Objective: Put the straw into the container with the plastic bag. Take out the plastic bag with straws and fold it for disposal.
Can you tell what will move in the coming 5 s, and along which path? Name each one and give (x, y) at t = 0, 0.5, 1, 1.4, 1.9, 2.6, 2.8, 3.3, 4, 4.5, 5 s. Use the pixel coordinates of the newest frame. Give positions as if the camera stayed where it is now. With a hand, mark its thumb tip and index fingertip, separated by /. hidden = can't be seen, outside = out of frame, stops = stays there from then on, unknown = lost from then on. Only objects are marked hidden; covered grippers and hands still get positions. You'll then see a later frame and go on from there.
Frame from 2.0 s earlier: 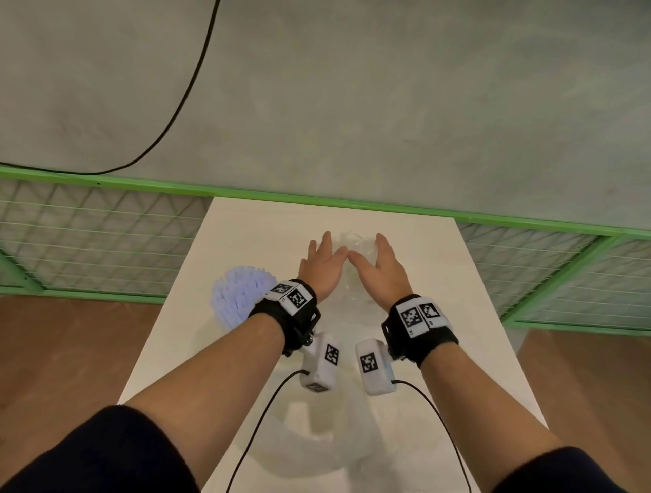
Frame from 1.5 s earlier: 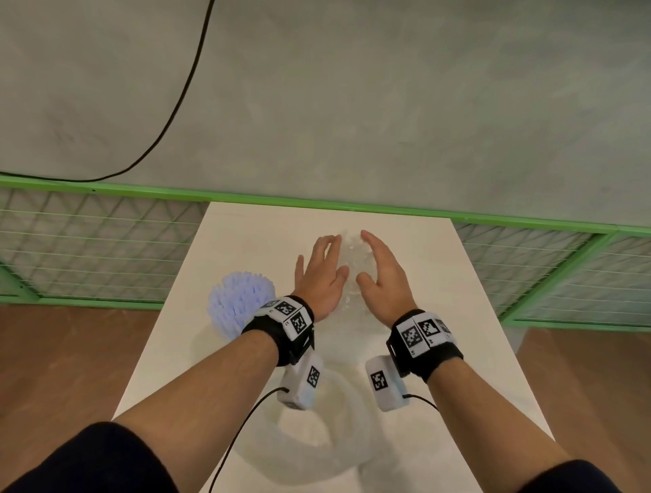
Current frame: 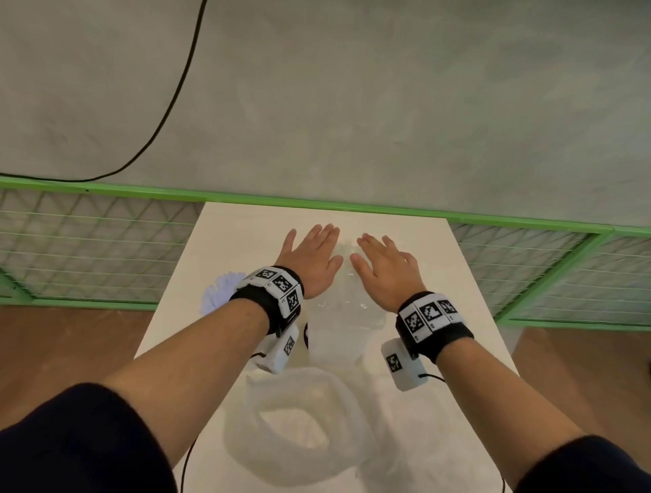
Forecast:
frosted plastic bag: (301, 425) (301, 425) (299, 436) (281, 405) (247, 432) (277, 378) (302, 369) (352, 358) (362, 300) (378, 382) (373, 364)
left hand: (337, 255)/(335, 228) (337, 276)/(332, 247) (267, 401)/(282, 405) (238, 386)/(267, 367) (268, 388)/(280, 388) (193, 315)/(192, 329) (217, 315)/(226, 305) (325, 443)/(307, 350) (309, 376)/(269, 298) (293, 379)/(291, 312) (288, 325)/(309, 306)
right hand: (354, 256)/(360, 238) (347, 272)/(351, 247) (351, 440)/(349, 427) (338, 387)/(342, 383) (316, 365)/(319, 344) (490, 303)/(480, 302) (422, 344)/(406, 325) (432, 328)/(449, 296) (457, 342)/(417, 308) (441, 366)/(414, 301) (438, 323)/(427, 314)

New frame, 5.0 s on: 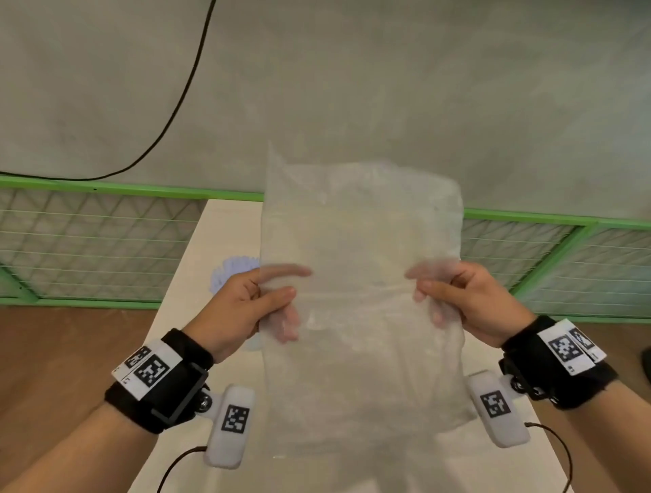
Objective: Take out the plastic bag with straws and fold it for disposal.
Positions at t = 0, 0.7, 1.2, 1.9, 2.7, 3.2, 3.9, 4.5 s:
frosted plastic bag: (362, 305) (367, 291) (360, 255) (357, 327) (374, 328) (386, 302) (351, 237) (351, 312)
left hand: (290, 288)/(309, 272) (318, 311)/(319, 263) (296, 319)/(299, 239) (323, 306)/(332, 288) (298, 292)/(311, 293) (325, 336)/(334, 291) (328, 287)/(295, 219) (317, 303)/(332, 284)
right hand: (420, 284)/(412, 278) (480, 241)/(431, 237) (480, 257)/(477, 224) (378, 316)/(359, 303) (423, 290)/(409, 282) (436, 266)/(436, 277) (418, 293)/(358, 265) (371, 301)/(360, 301)

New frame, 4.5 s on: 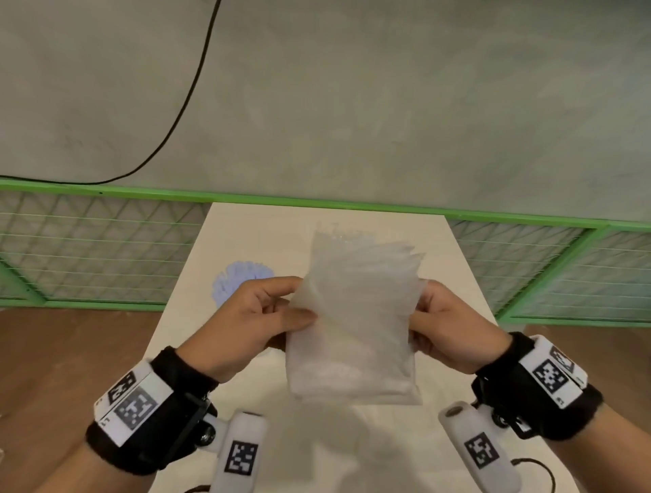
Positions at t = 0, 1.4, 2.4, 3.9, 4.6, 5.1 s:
frosted plastic bag: (356, 323) (282, 375) (311, 330) (286, 378) (320, 353) (332, 379)
clear plastic bag with small label: hidden (439, 414) (383, 355) (399, 330) (409, 278) (398, 311)
left hand: (321, 314)/(337, 295) (281, 401)/(293, 363) (312, 296)/(325, 302) (302, 378)/(311, 340) (313, 329)/(317, 346) (317, 319)/(347, 316)
right hand: (377, 311)/(365, 310) (392, 430)/(387, 433) (488, 278)/(458, 291) (470, 294)/(481, 307) (475, 300)/(461, 257) (443, 358)/(448, 242)

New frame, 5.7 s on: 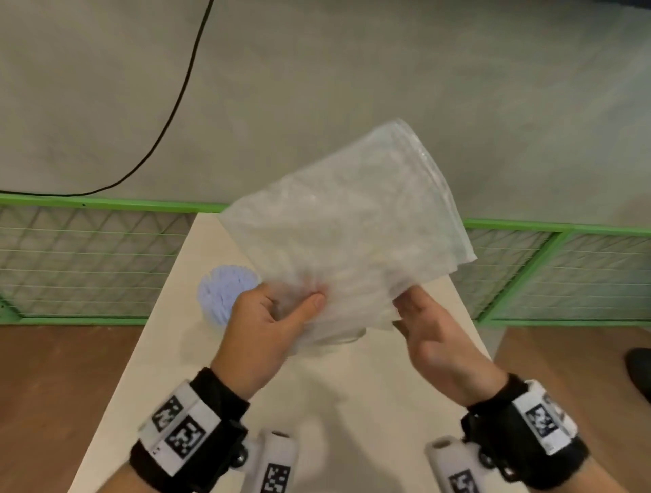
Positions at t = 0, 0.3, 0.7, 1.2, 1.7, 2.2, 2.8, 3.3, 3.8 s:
frosted plastic bag: (317, 320) (309, 331) (294, 324) (315, 358) (325, 368) (342, 323) (325, 298) (322, 328) (315, 330)
clear plastic bag with small label: (354, 226) (376, 240) (358, 306) (377, 321) (372, 307) (363, 261) (346, 275) (324, 295) (328, 305)
left hand: (320, 299)/(322, 289) (338, 321)/(334, 308) (318, 305)/(324, 295) (295, 293)/(311, 303) (300, 309)/(334, 291) (330, 296)/(316, 252) (351, 304)/(343, 267) (342, 308)/(334, 274) (308, 294)/(300, 276)
right hand: (410, 337)/(379, 271) (406, 273)/(385, 262) (404, 300)/(375, 288) (414, 302)/(406, 307) (426, 296)/(403, 300) (403, 285)/(364, 262) (368, 290)/(360, 237) (345, 307)/(329, 252) (347, 310)/(324, 268)

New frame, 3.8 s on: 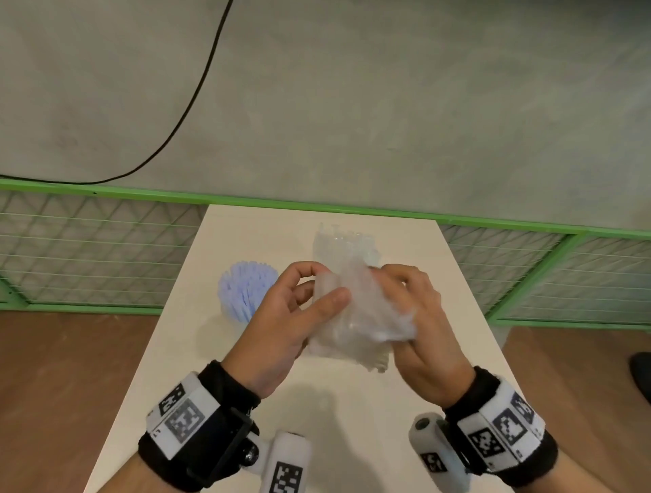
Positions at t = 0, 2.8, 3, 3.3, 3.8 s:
frosted plastic bag: (351, 335) (484, 490) (484, 490) (484, 490) hidden
clear plastic bag with small label: (364, 310) (487, 487) (487, 487) (487, 487) hidden

